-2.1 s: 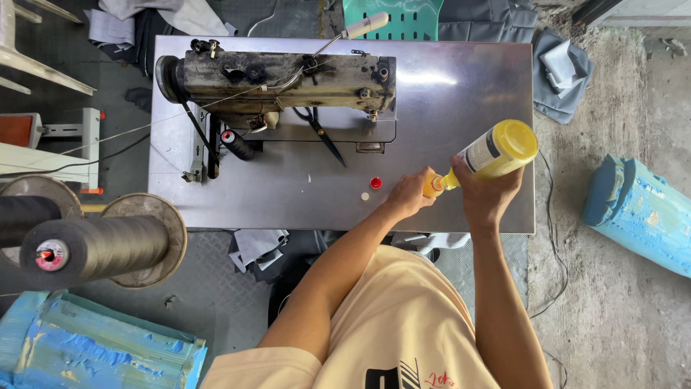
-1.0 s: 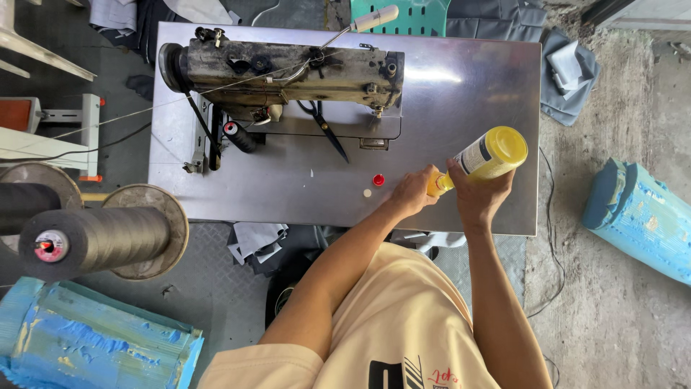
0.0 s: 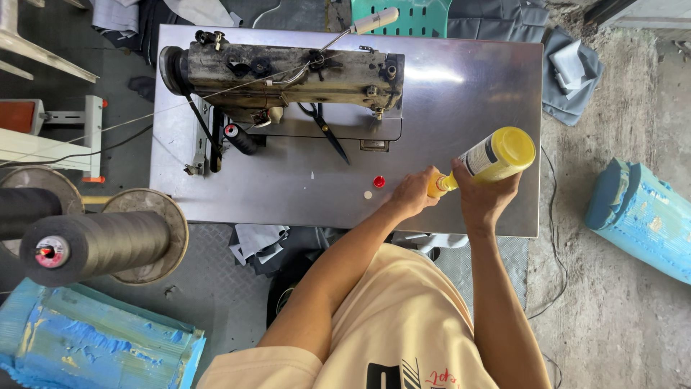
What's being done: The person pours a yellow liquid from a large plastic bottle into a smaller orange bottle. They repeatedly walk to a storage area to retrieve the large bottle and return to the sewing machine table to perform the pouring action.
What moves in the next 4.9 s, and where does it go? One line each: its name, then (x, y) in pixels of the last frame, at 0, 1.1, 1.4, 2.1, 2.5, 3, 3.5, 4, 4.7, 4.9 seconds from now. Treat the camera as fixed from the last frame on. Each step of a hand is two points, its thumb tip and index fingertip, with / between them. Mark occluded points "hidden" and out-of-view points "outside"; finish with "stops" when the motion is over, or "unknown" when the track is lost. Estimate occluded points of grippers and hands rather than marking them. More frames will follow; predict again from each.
right hand: (456, 160)/(493, 150) (450, 162)/(487, 148) (452, 160)/(489, 148) (450, 161)/(487, 149) (448, 160)/(486, 149) (446, 159)/(484, 149) stops

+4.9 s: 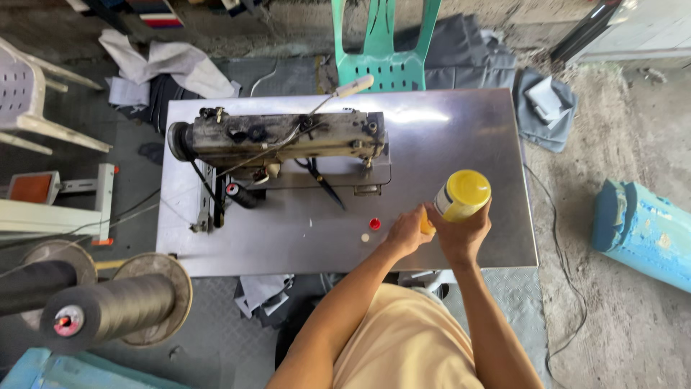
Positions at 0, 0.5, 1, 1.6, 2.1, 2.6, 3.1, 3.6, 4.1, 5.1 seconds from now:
large yellow bottle with label: (461, 196) (478, 200) (505, 231) (502, 260) (496, 286) (544, 367) outside outside outside outside
small whitish bottle cap: (365, 238) (365, 238) (365, 238) (414, 249) (483, 265) (599, 383) outside outside hidden hidden
left hand: (433, 234)/(425, 215) (434, 237)/(428, 211) (430, 241)/(426, 210) (371, 239)/(364, 231) (477, 271)/(477, 259) (581, 383)/(593, 376) outside outside outside outside
right hand: (427, 204)/(466, 190) (451, 203)/(468, 190) (526, 214)/(499, 214) (531, 245)/(498, 243) (534, 269)/(503, 264) outside/(591, 368) outside outside outside outside

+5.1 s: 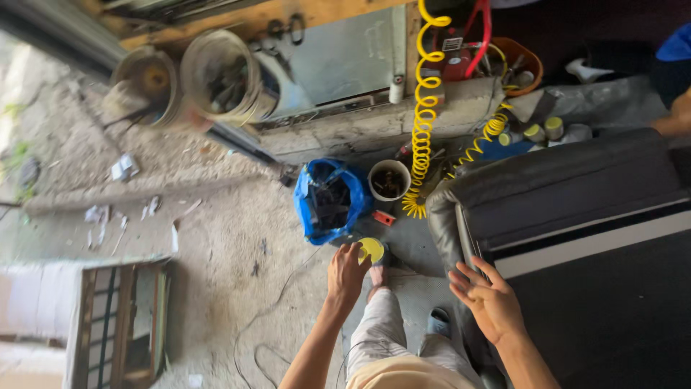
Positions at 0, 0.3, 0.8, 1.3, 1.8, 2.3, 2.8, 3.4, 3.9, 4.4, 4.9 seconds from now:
large yellow bottle with label: (370, 251) (368, 198) (385, 173) (398, 155) (398, 156) (398, 156) (398, 156) (398, 156) hidden hidden hidden
large yellow bottle with label: (510, 138) (510, 138) (510, 138) (510, 138) (510, 137) (498, 145) (519, 133) (606, 92) (688, 223) outside outside
small whitish bottle cap: hidden hidden hidden hidden hidden hidden hidden (566, 90) (553, 221) outside outside
left hand: (371, 259)/(362, 247) (368, 193)/(363, 181) (392, 146)/(391, 139) (405, 161)/(407, 160) (519, 143)/(512, 139) (504, 151)/(500, 149) (524, 130)/(519, 119) (554, 90)/(549, 79) (568, 206)/(576, 196) outside outside
right hand: (474, 295)/(475, 261) (479, 219)/(485, 205) (524, 140)/(525, 128) (538, 179)/(539, 169) (553, 174)/(560, 159) (550, 170)/(556, 155) (551, 147)/(560, 126) (604, 75)/(612, 73) outside outside outside

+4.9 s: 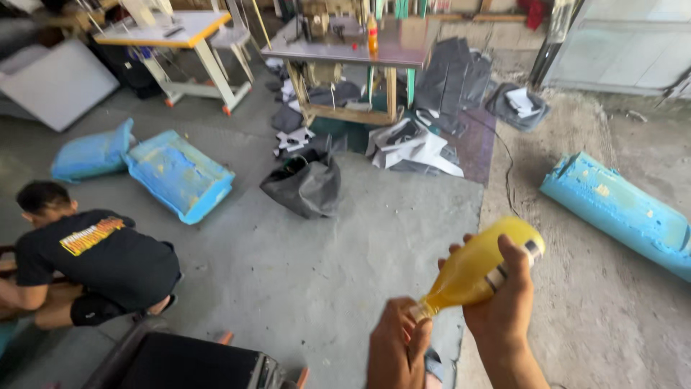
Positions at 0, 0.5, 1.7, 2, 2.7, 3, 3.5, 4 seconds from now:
large yellow bottle with label: (482, 267) (490, 112) outside outside outside outside outside outside
small whitish bottle cap: (418, 313) (446, 184) (402, 14) outside outside outside outside outside
left hand: (433, 317)/(417, 303) (452, 185)/(445, 187) (405, 18)/(400, 19) outside outside outside outside/(370, 1) outside/(372, 1)
right hand: (508, 244)/(480, 236) (508, 116)/(492, 122) outside outside outside outside outside outside

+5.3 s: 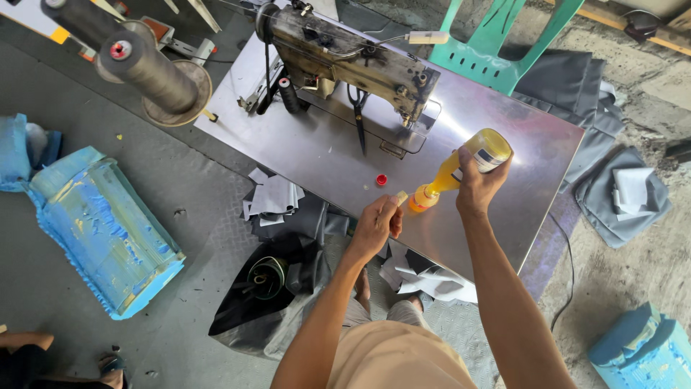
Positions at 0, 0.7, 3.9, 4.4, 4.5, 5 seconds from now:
small whitish bottle cap: (401, 198) (380, 214) hidden hidden hidden (405, 215)
left hand: (394, 197)/(399, 217) (380, 233)/(372, 211) (420, 218)/(415, 210) (425, 226)/(422, 217) (427, 227)/(423, 219) (411, 225)/(405, 217)

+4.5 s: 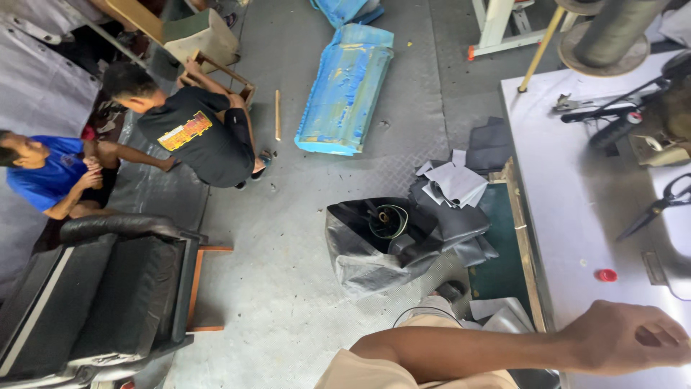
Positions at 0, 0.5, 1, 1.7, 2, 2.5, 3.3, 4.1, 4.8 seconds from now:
small whitish bottle cap: hidden (677, 326) (685, 329) (688, 333) (682, 329) (686, 342) (681, 332) (674, 334) (662, 336)
left hand: (675, 360)/(664, 348) (676, 340)/(670, 327) (685, 337)/(677, 325) (679, 335)/(670, 322) (673, 333)/(662, 320) (677, 347)/(664, 336) (676, 339)/(667, 328) (670, 343)/(662, 328) (653, 345)/(658, 327)

